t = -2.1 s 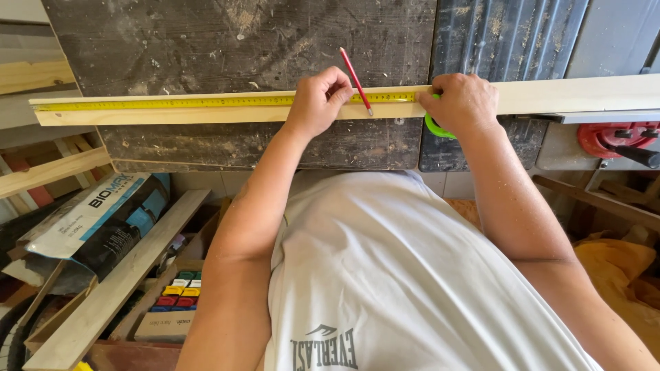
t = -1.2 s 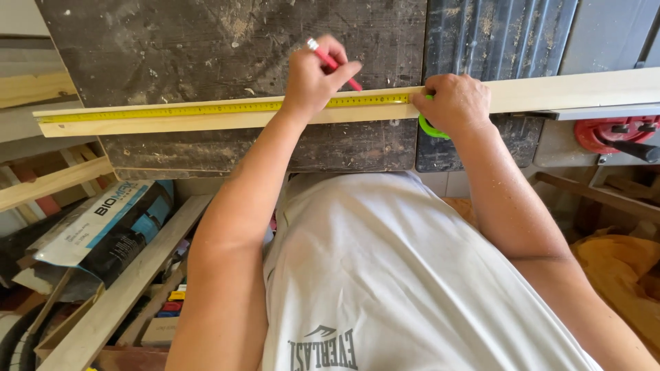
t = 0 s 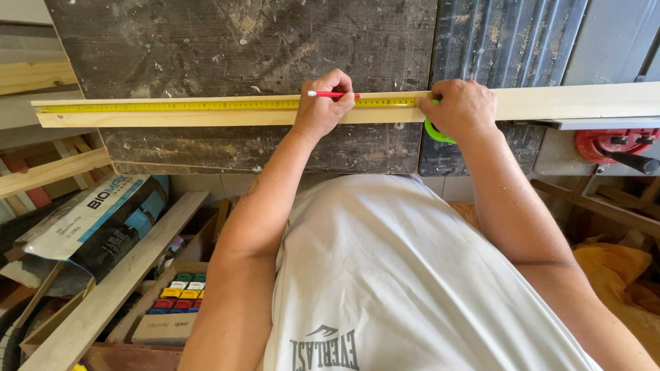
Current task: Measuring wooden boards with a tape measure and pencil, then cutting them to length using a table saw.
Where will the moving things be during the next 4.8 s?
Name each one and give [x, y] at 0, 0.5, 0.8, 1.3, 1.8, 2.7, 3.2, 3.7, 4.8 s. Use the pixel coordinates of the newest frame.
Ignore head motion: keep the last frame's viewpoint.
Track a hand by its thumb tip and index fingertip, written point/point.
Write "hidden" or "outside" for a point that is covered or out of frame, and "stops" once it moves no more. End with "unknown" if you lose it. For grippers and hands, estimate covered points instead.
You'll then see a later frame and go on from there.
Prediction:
green tape measure: [439, 127] [439, 128] [437, 128] [366, 100] [349, 63] [398, 69] stops
red pencil: [333, 95] [334, 94] [317, 91] [267, 98] [250, 40] [246, 34] [246, 34] [246, 34] hidden
long pine board: [349, 110] [349, 110] [349, 110] [349, 110] [349, 110] [494, 153] [620, 94] [642, 85] [615, 85]
left hand: [353, 97]/[351, 96] [352, 96]/[350, 96] [339, 85]/[336, 89] [279, 91]/[285, 80] [233, 43]/[241, 15] [430, 193]/[445, 172] outside outside [652, 134]/outside
right hand: [421, 100]/[435, 107] [419, 100]/[433, 110] [410, 104]/[417, 117] [341, 73]/[353, 82] [355, 76]/[382, 45] [658, 209]/outside outside outside outside

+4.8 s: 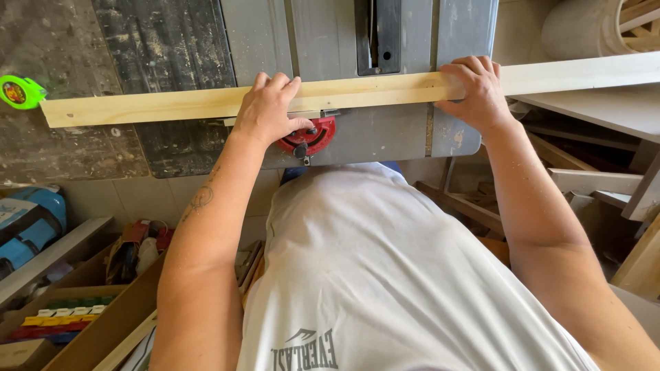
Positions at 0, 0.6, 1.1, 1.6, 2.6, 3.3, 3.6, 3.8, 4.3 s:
long pine board: [361, 92] [356, 93] [353, 84] [354, 73] [352, 55] [345, 48] [342, 42] [341, 40] [195, 33]
red miter gauge: [307, 135] [310, 134] [310, 125] [309, 116] [306, 99] [305, 90] [304, 83] [304, 80] [302, 62]
left hand: [312, 129]/[297, 81] [301, 124]/[308, 84] [299, 113]/[308, 77] [297, 104]/[310, 69] [291, 85]/[308, 48] [290, 75]/[307, 36] [289, 68]/[307, 29] [289, 62]/[306, 24] [284, 42]/[303, 2]
right hand: [438, 102]/[440, 69] [425, 103]/[432, 69] [423, 92]/[428, 58] [423, 83]/[428, 48] [424, 65]/[429, 27] [425, 53]/[430, 15] [424, 48]/[431, 8] [423, 41]/[432, 4] [429, 34]/outside

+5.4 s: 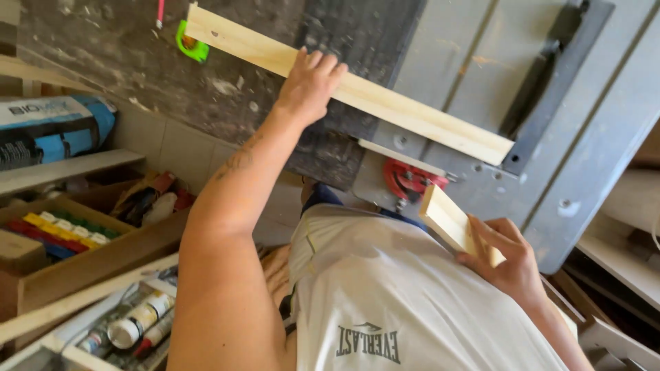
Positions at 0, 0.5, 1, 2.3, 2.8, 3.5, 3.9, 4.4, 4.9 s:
green tape measure: [191, 43] [191, 43] [191, 43] [110, 43] [193, 134] [172, 118] [284, 128] [304, 134] [302, 128]
red pencil: [161, 11] [161, 11] [161, 11] [161, 11] [168, 5] [154, 91] [77, 55] [86, 56] [75, 59]
short pine board: [469, 237] [275, 134] [204, 58] [195, 105] stops
right hand: [460, 259]/[471, 219] [260, 154]/[279, 122] [185, 82]/[214, 54] [221, 119]/[227, 131] [170, 121]/[183, 127] [138, 122]/[169, 101] [264, 125]/[277, 129] [279, 126]/[303, 137] [279, 120]/[298, 130]

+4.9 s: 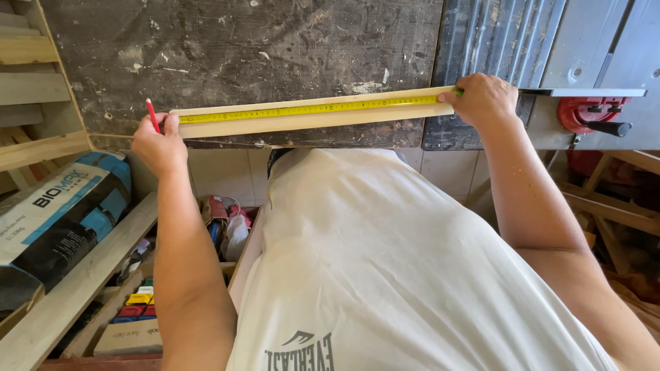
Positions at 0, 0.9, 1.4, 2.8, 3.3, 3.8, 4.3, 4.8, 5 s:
green tape measure: [459, 93] [457, 90] [457, 88] [458, 92] [457, 92] [457, 92] [454, 101] [386, 40] [380, 48]
red pencil: [153, 115] [349, 96] [360, 70] [362, 100] [361, 99] [361, 99] [351, 89] [217, 32] [206, 29]
left hand: [172, 116]/[168, 117] [371, 99]/[369, 95] [378, 77]/[371, 95] [378, 98]/[380, 102] [378, 99]/[379, 102] [378, 98]/[379, 101] [376, 78]/[374, 79] [230, 33]/[227, 18] [199, 40]/[205, 9]
right hand: [439, 93]/[456, 96] [446, 92]/[455, 91] [440, 89]/[457, 97] [442, 92]/[457, 99] [442, 92]/[456, 99] [442, 92]/[456, 99] [437, 103]/[451, 100] [361, 45]/[388, 42] [377, 62]/[398, 26]

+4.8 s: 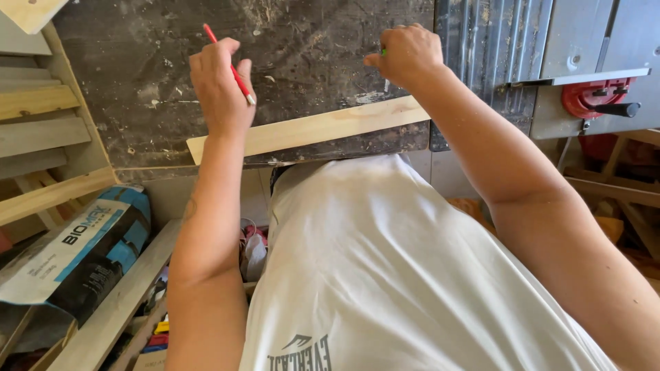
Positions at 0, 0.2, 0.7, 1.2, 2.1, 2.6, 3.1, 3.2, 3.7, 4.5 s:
short pine board: [315, 129] [315, 129] [332, 141] [538, 104] [561, 65] [554, 69] [554, 60] [551, 56] [555, 43] [556, 35]
red miter gauge: [596, 98] [596, 98] [596, 98] [596, 98] [596, 98] [601, 104] [598, 97] [600, 91] [607, 76] [608, 66]
left hand: [240, 63]/[237, 50] [211, 73]/[215, 45] [289, 160]/[294, 132] [519, 103]/[556, 79] [604, 86]/[566, 59] [604, 105]/[622, 47] [597, 87]/[628, 38] [597, 78]/[629, 32] [603, 62]/[639, 18] [605, 49]/[638, 12]
right hand: [361, 60]/[387, 54] [378, 74]/[395, 38] [459, 143]/[464, 109] outside outside outside outside outside outside outside

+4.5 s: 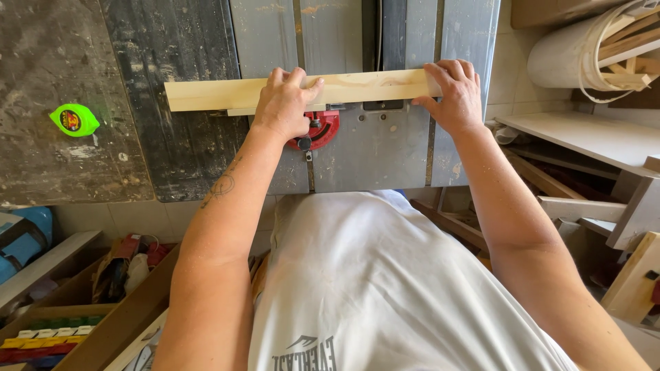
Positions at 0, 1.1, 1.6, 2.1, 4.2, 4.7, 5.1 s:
short pine board: [311, 90] [308, 80] [307, 74] [306, 70] [292, 126] [264, 130] [208, 202]
red miter gauge: [311, 129] [311, 119] [311, 115] [311, 112] [315, 159] [310, 164] [310, 164]
left hand: [299, 114]/[321, 81] [298, 104]/[320, 70] [297, 98]/[320, 65] [298, 95]/[319, 61] [306, 157]/[318, 122] [251, 142]/[257, 116] [184, 213]/[176, 206]
right hand: [412, 98]/[426, 66] [413, 89]/[426, 56] [414, 85]/[426, 50] [414, 81]/[426, 45] unknown

